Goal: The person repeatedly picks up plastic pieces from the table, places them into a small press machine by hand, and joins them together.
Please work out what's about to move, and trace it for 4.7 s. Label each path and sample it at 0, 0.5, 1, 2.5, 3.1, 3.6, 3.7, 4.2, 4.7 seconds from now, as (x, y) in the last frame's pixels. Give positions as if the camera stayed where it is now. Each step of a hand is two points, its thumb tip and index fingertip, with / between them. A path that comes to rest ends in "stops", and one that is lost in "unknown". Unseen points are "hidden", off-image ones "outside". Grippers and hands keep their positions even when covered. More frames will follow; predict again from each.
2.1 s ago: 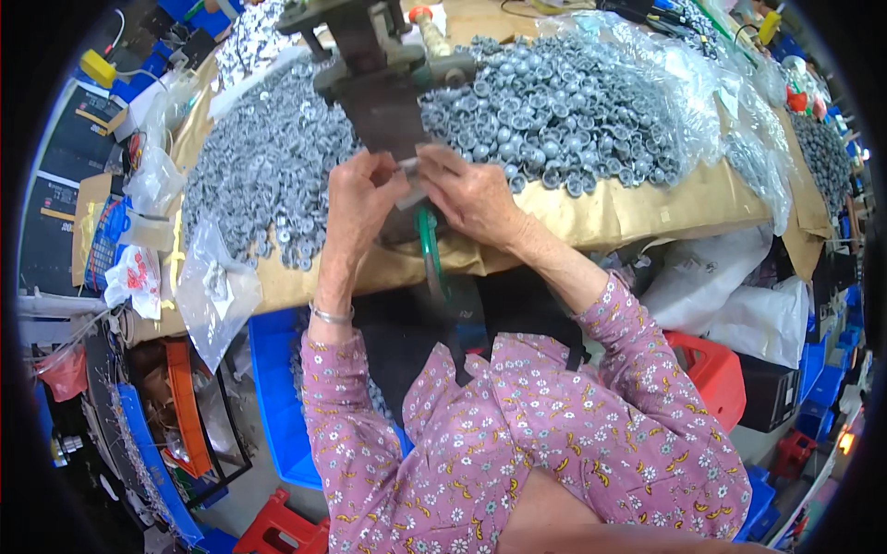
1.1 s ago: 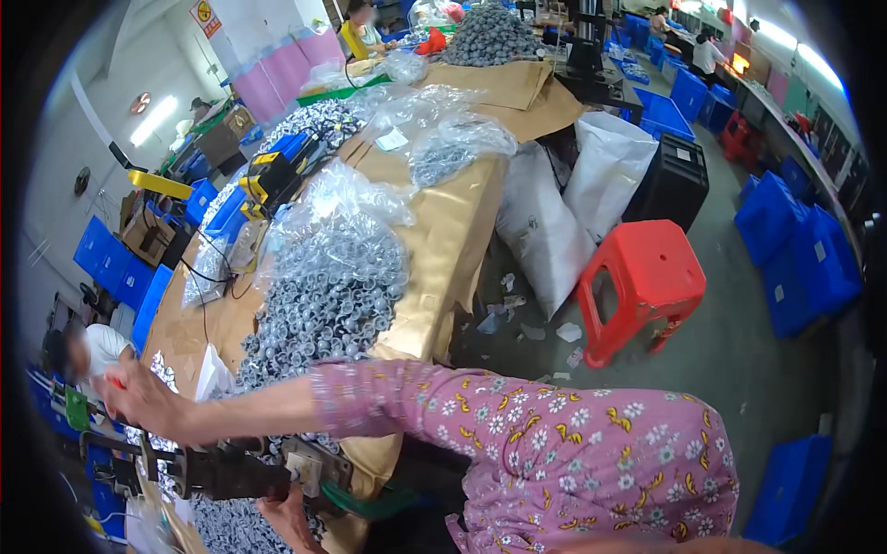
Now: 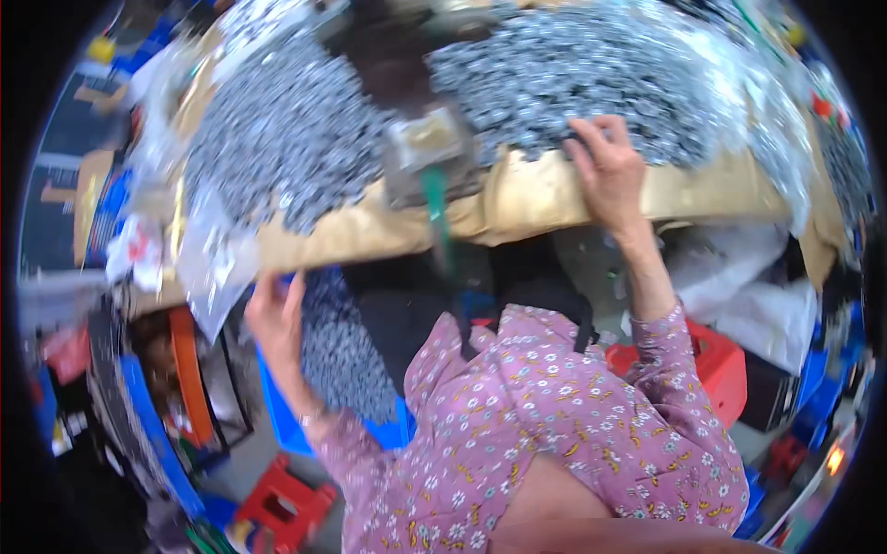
press lever with red knob: hidden hidden hidden hidden hidden (458, 15) outside hidden hidden
grey plastic cap: hidden (528, 110) (429, 128) (418, 139) hidden hidden hidden hidden hidden
grey plastic disc: hidden (304, 227) (307, 219) (402, 137) (408, 136) (415, 134) (416, 135) (315, 301) hidden
left hand: (299, 277)/(283, 271) (313, 226)/(300, 220) (300, 230)/(294, 230) (392, 147)/(390, 146) (396, 144)/(389, 140) (404, 146)/(399, 143) (408, 138)/(401, 138) (309, 285)/(299, 282) (357, 199)/(344, 194)
right hand: (573, 144)/(574, 124) (533, 115)/(526, 97) (428, 128)/(428, 114) (433, 150)/(428, 127) (457, 2)/(437, 12) unknown

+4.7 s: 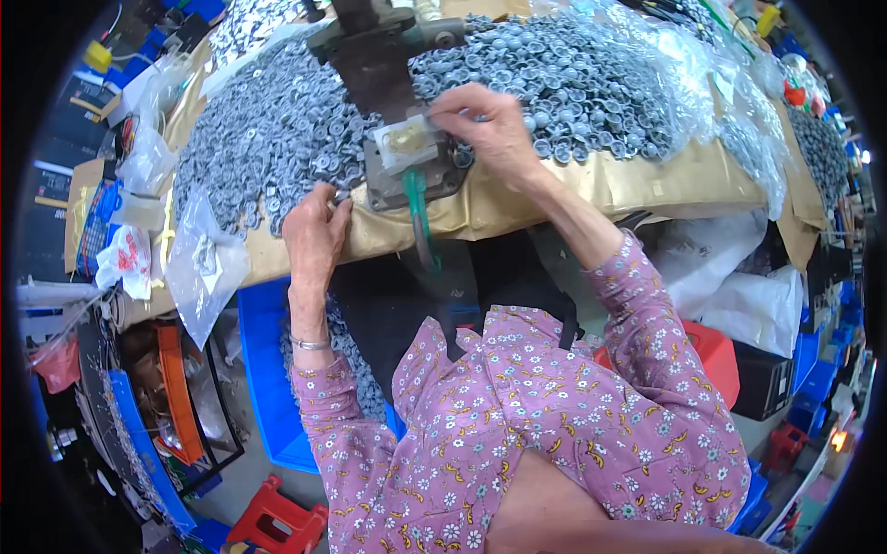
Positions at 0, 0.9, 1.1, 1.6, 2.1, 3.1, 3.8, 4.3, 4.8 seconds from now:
press lever with red knob: hidden (428, 9) (428, 9) (428, 9) (428, 9) outside outside (426, 7) (426, 7)
grey plastic cap: (428, 120) hidden hidden (407, 141) hidden hidden hidden hidden hidden
grey plastic disc: (340, 198) (341, 213) (344, 209) (393, 141) (402, 145) (431, 128) hidden hidden hidden
left hand: (347, 206)/(334, 200) (357, 217)/(335, 215) (361, 217)/(340, 206) (381, 143)/(378, 142) (392, 144)/(386, 143) (417, 135)/(412, 135) (339, 215)/(334, 196) (324, 207)/(321, 192) (334, 199)/(325, 196)
right hand: (437, 121)/(435, 112) (390, 148)/(400, 142) (402, 152)/(411, 146) (418, 161)/(415, 141) (423, 160)/(414, 136) outside (465, 114)/(466, 108) (387, 153)/(390, 140) (392, 144)/(407, 146)

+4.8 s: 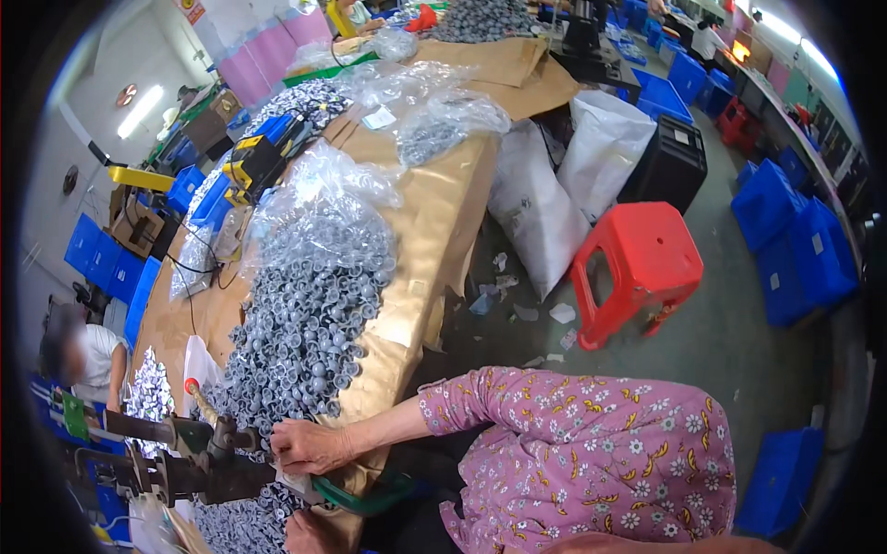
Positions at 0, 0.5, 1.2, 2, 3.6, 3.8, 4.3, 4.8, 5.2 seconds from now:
press lever with red knob: (201, 403) (201, 403) hidden hidden hidden hidden (212, 492) hidden hidden
grey plastic disc: hidden hidden (314, 504) hidden (293, 464) (292, 465) (295, 466) (292, 484) hidden
left hand: (313, 519)/(308, 522) (321, 519)/(319, 525) (320, 504)/(316, 510) (325, 508)/(331, 518) (291, 473)/(289, 473) (292, 476)/(289, 473) (294, 475)/(293, 476) (300, 495)/(297, 494) outside
right hand: (291, 473)/(298, 465) (297, 474)/(302, 469) (295, 452)/(287, 453) (294, 453)/(284, 455) (307, 457)/(293, 458) (287, 444)/(278, 445) (82, 408)/(116, 433) (190, 386)/(190, 365) (318, 420)/(314, 417)

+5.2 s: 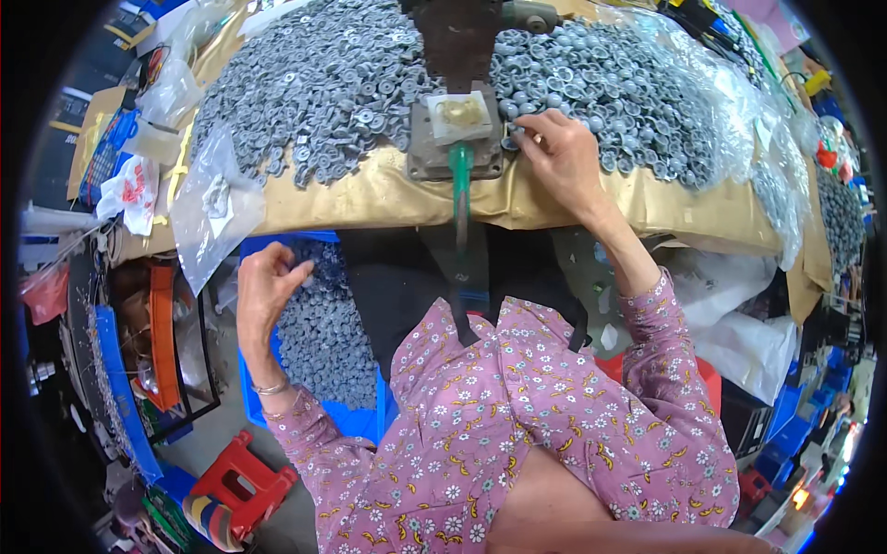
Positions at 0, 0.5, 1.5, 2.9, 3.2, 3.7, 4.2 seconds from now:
grey plastic cap: (516, 130) (507, 142) (460, 106) hidden hidden hidden hidden
grey plastic disc: hidden (348, 164) (377, 161) (442, 113) (441, 115) (327, 219) hidden
left hand: (305, 256)/(294, 260) (358, 164)/(342, 177) (373, 170)/(368, 164) (431, 115)/(425, 111) (429, 121)/(424, 118) (315, 229)/(310, 230) (341, 163)/(324, 164)
right hand: (523, 132)/(522, 126) (512, 141)/(516, 133) (463, 109)/(463, 93) unknown

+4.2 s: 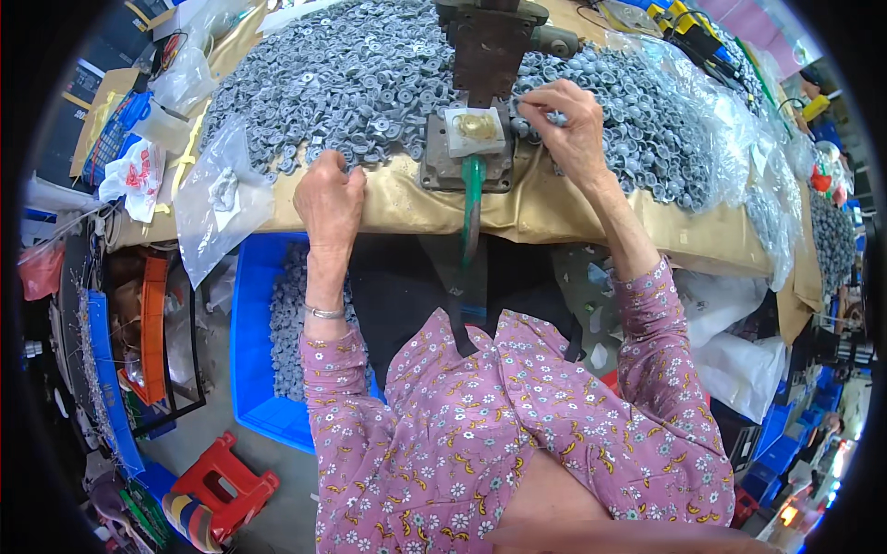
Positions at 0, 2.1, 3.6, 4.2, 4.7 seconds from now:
grey plastic disc: (346, 165) (470, 121) hidden hidden hidden
grey plastic cap: hidden hidden (559, 155) (479, 122) (472, 126)
grey plastic disc: hidden hidden (330, 179) (369, 182) (427, 140)
left hand: (356, 165)/(339, 165) (463, 122)/(461, 114) (338, 183)/(324, 189) (364, 194)/(354, 191) (421, 151)/(417, 145)
right hand: (524, 106)/(527, 102) outside/(532, 12) (564, 157)/(566, 151) (480, 122)/(485, 110) (478, 123)/(485, 112)

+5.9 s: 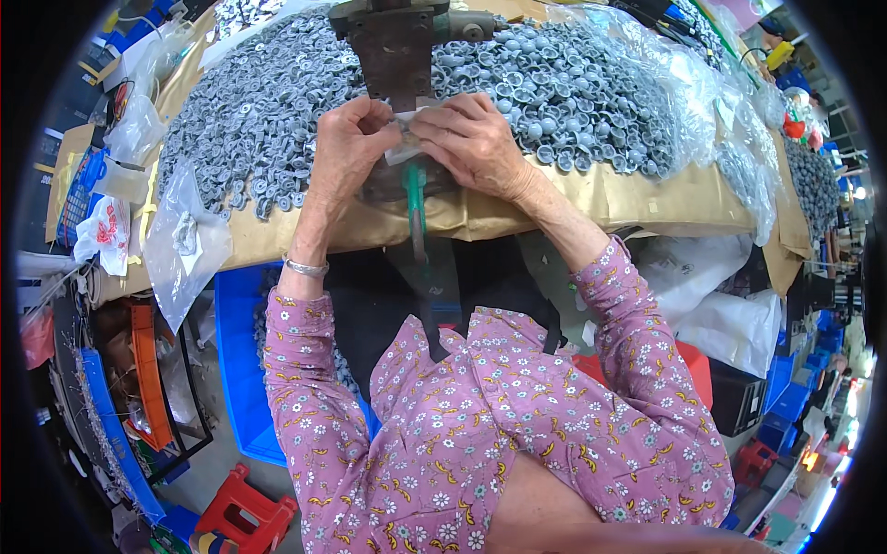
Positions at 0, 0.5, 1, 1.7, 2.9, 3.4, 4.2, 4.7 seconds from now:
grey plastic disc: (405, 129) (404, 130) (405, 126) (325, 167) hidden hidden hidden hidden
grey plastic cap: hidden hidden hidden hidden (478, 128) (428, 120) (413, 128) (415, 126)
grey plastic disc: hidden hidden hidden hidden hidden (339, 209) (334, 204) (402, 125)
left hand: (394, 128)/(390, 124) (392, 132)/(387, 125) (392, 131)/(387, 127) (323, 181)/(321, 178) (338, 185)/(330, 182) (342, 214)/(327, 203) (332, 213)/(325, 207) (391, 129)/(387, 128)

